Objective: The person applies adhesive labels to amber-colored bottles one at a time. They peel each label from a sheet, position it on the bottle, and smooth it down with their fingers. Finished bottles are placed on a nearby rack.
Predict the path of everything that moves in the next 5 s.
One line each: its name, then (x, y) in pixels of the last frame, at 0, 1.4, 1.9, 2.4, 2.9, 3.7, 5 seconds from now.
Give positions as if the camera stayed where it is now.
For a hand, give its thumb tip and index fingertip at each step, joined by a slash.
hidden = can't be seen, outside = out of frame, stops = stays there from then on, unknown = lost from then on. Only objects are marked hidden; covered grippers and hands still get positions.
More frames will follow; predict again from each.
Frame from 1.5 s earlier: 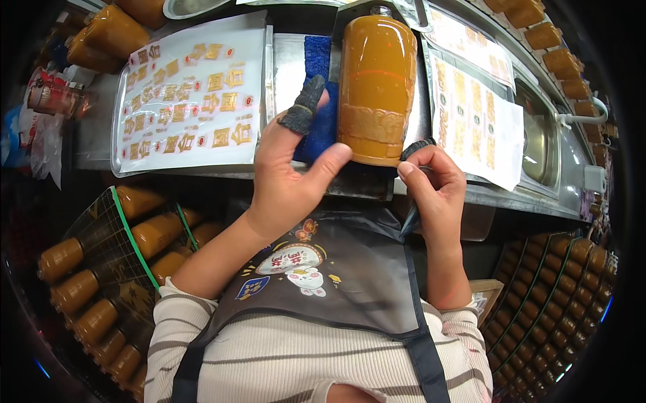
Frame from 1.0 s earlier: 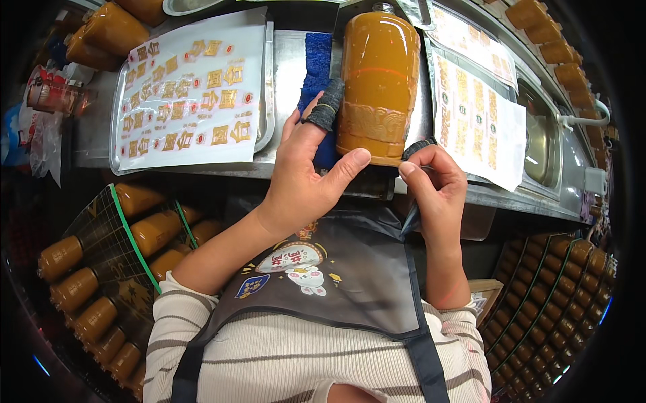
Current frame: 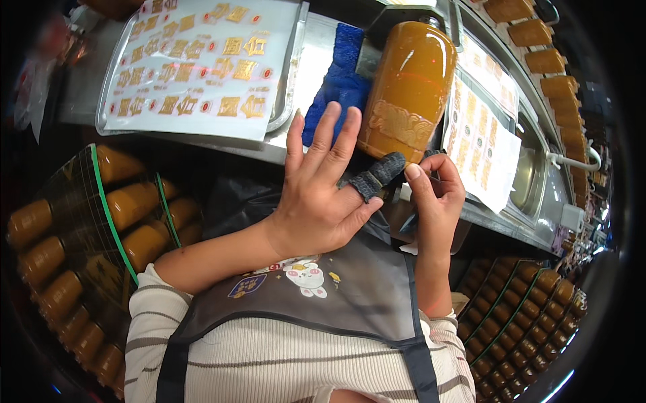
amber bottle with gold lettering: (408, 93) (403, 82) (392, 86) (401, 87) (402, 88) (399, 87) (390, 86)
thin gold strip label: (406, 164) hidden (383, 159) (395, 161) (382, 158) (392, 161) (383, 160)
blue plastic scraper: hidden (401, 213) (407, 223) (411, 220) (408, 221) (414, 219) (399, 223)
left hand: (365, 193)/(361, 167) (373, 168)/(382, 156) (334, 171)/(343, 139) (341, 164)/(379, 155) (368, 157)/(392, 112) (344, 170)/(367, 151) (336, 181)/(341, 152)
right hand: (405, 167)/(418, 175) (402, 163)/(405, 166) (404, 172)/(408, 175) (409, 168)/(412, 172) (404, 167)/(408, 171) (413, 166)/(414, 171) (408, 179)/(420, 171)

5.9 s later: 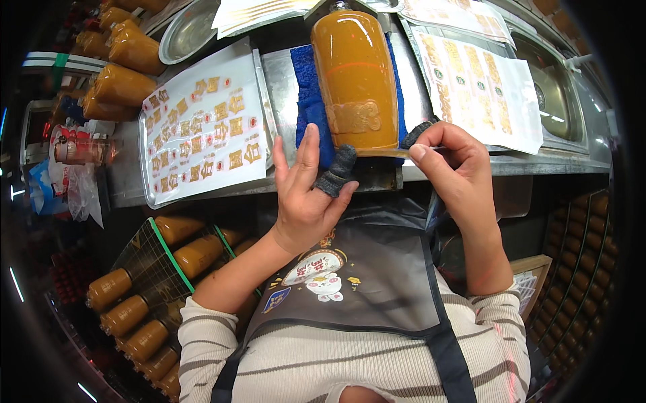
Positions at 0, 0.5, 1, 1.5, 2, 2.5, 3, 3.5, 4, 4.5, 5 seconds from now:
thin gold strip label: (382, 152) (392, 149) (373, 153) (379, 152) (372, 153) (368, 153) (370, 148) (359, 154) (371, 149) (381, 149) (365, 152)
blue plastic scraper: (434, 210) (429, 198) (428, 204) (431, 199) (419, 201) (424, 200) (426, 195) (394, 181) (376, 206) (397, 211) (384, 175)
left hand: (349, 185)/(340, 168) (355, 174)/(372, 150) (349, 168)/(332, 127) (346, 179)/(346, 159) (356, 153)/(357, 112) (342, 181)/(333, 158) (358, 163)/(383, 135) (339, 189)/(327, 158) (349, 183)/(342, 161) (362, 156)/(371, 121) (336, 182)/(328, 158)
right hand: (410, 149)/(414, 153) (409, 144)/(412, 148) (401, 158)/(408, 160) (407, 149)/(410, 154) (394, 153)/(398, 152) (397, 150)/(403, 153) (401, 147)/(403, 147) (365, 162)/(394, 132) (364, 153)/(397, 125) (394, 160)/(400, 131) (351, 158)/(389, 118)

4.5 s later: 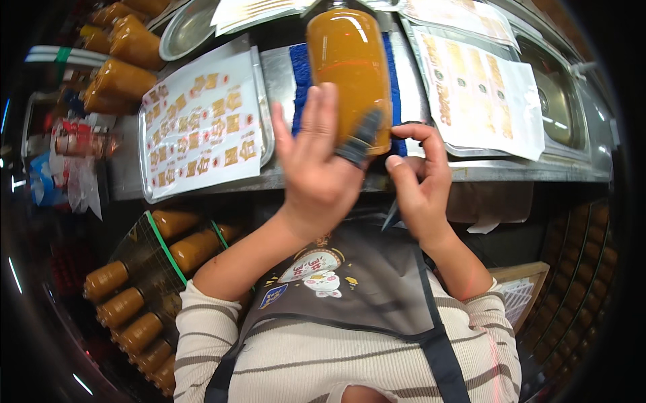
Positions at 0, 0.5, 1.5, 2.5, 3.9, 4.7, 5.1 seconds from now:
thin gold strip label: (376, 150) (360, 153) (354, 152) (346, 150) (361, 151) (357, 153) hidden
blue plastic scraper: (391, 214) (377, 177) (372, 206) (387, 207) (386, 196) (395, 192) (433, 139)
left hand: (357, 157)/(366, 122) (331, 182)/(323, 158) (330, 178)/(335, 158) (342, 172)/(355, 156) (354, 154)/(336, 117) (347, 154)/(336, 107) (342, 152)/(339, 97)
right hand: (390, 161)/(396, 132) (345, 159)/(384, 119) (368, 152)/(382, 122) (390, 151)/(395, 127) (377, 192)/(377, 177) (380, 193)/(381, 174) (368, 200)/(356, 181)

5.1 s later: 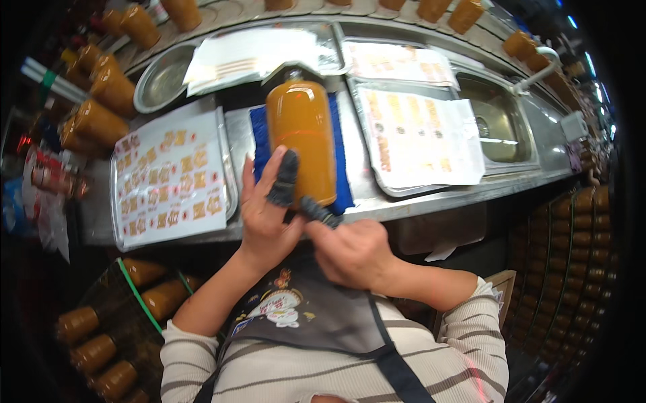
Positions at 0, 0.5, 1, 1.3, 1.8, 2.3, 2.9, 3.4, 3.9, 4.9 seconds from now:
amber bottle with gold lettering: (301, 141) (299, 147) (296, 160) (297, 157) (303, 152) (305, 144) stops
blue plastic scraper: (377, 184) (404, 137) (425, 68) (429, 66) (430, 63) (430, 83) (362, 168) (356, 170) (347, 188) (363, 182)
square gold character label: hidden hidden (408, 53) (408, 49) (404, 51) (399, 50) (301, 140) (305, 129) stops
left hand: (299, 204)/(295, 158) (309, 209)/(274, 148) (303, 223)/(262, 163) (304, 220)/(265, 158) (309, 215)/(268, 151) (314, 206)/(272, 143) (307, 200)/(261, 136) (301, 153)/(275, 121) (298, 150)/(281, 133) (299, 153)/(279, 128)
right hand: (324, 243)/(312, 227) (390, 96)/(390, 91) (412, 51)/(413, 47) (416, 45)/(418, 45) (406, 48)/(410, 51) (408, 45)/(411, 44) (307, 122)/(318, 115) (320, 118)/(332, 103) (310, 140)/(335, 114) (335, 125)/(342, 114)

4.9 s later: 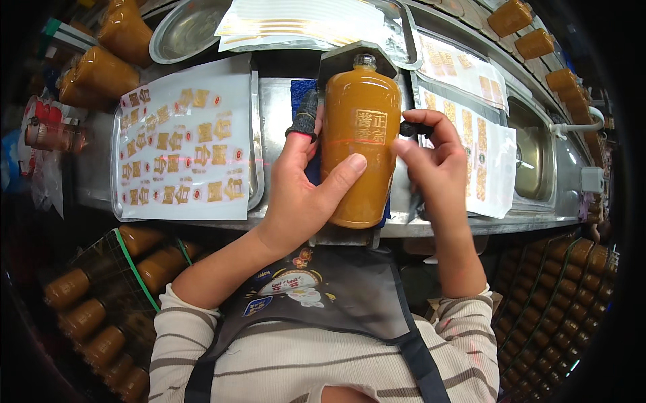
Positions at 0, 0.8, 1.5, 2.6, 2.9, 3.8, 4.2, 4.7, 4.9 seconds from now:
amber bottle with gold lettering: (360, 147) (362, 146) (360, 147) (248, 238) (125, 363) hidden hidden hidden hidden
blue plastic scraper: (416, 207) (375, 170) (376, 198) hidden hidden hidden hidden hidden (332, 270)
plain amber bottle: (81, 94) (81, 94) (81, 94) (81, 94) (81, 94) (81, 94) (99, 95) (77, 150) (219, 154)
left hand: (361, 161)/(335, 118) (345, 164)/(325, 109) (328, 153)/(328, 113) (179, 191)/(172, 183) (117, 369)/(119, 373) (58, 276)/(59, 275) (81, 69)/(78, 85) (28, 166)/(40, 140) (84, 123)/(158, 64)
right hand: (404, 136)/(410, 120) (388, 170)/(375, 162) (398, 168)/(394, 157) (331, 234)/(283, 214) (253, 252)/(171, 232) (306, 200)/(283, 132) (400, 176)/(410, 126) (328, 188)/(322, 133) (280, 239)/(270, 175)

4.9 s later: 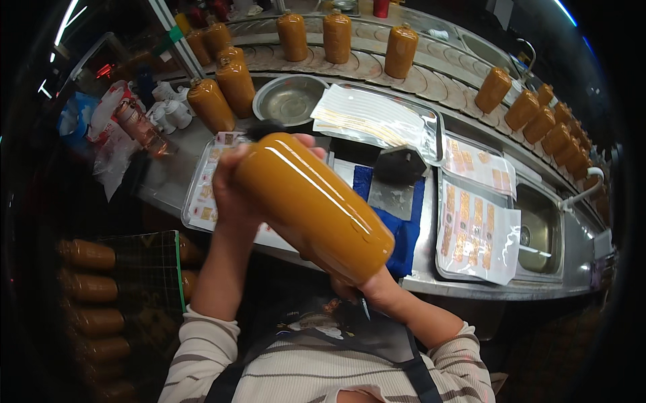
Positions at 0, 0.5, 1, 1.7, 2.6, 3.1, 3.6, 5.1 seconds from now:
blue plastic scraper: (365, 307) hidden hidden (454, 77) (413, 85) (351, 102) hidden (407, 57)
plain amber bottle: (313, 207) (388, 236) (398, 215) (389, 201) stops
plain amber bottle: (493, 91) (493, 91) (493, 91) (397, 54) (158, 134) (172, 126) (127, 137) (127, 137)
plain amber bottle: (521, 110) (521, 110) (521, 110) (434, 64) (360, 68) (245, 98) (197, 133) (162, 117)
left hand: (231, 142)/(294, 133) (414, 216)/(382, 196) (415, 202)/(392, 181) (415, 50)/(384, 19) (189, 103)/(165, 106) (188, 107)/(166, 112) (262, 154)/(212, 99) (203, 123)/(169, 100)
right hand: (338, 273)/(336, 233) (382, 287)/(409, 238) (390, 273)/(414, 219) (432, 53)/(462, 47) unknown

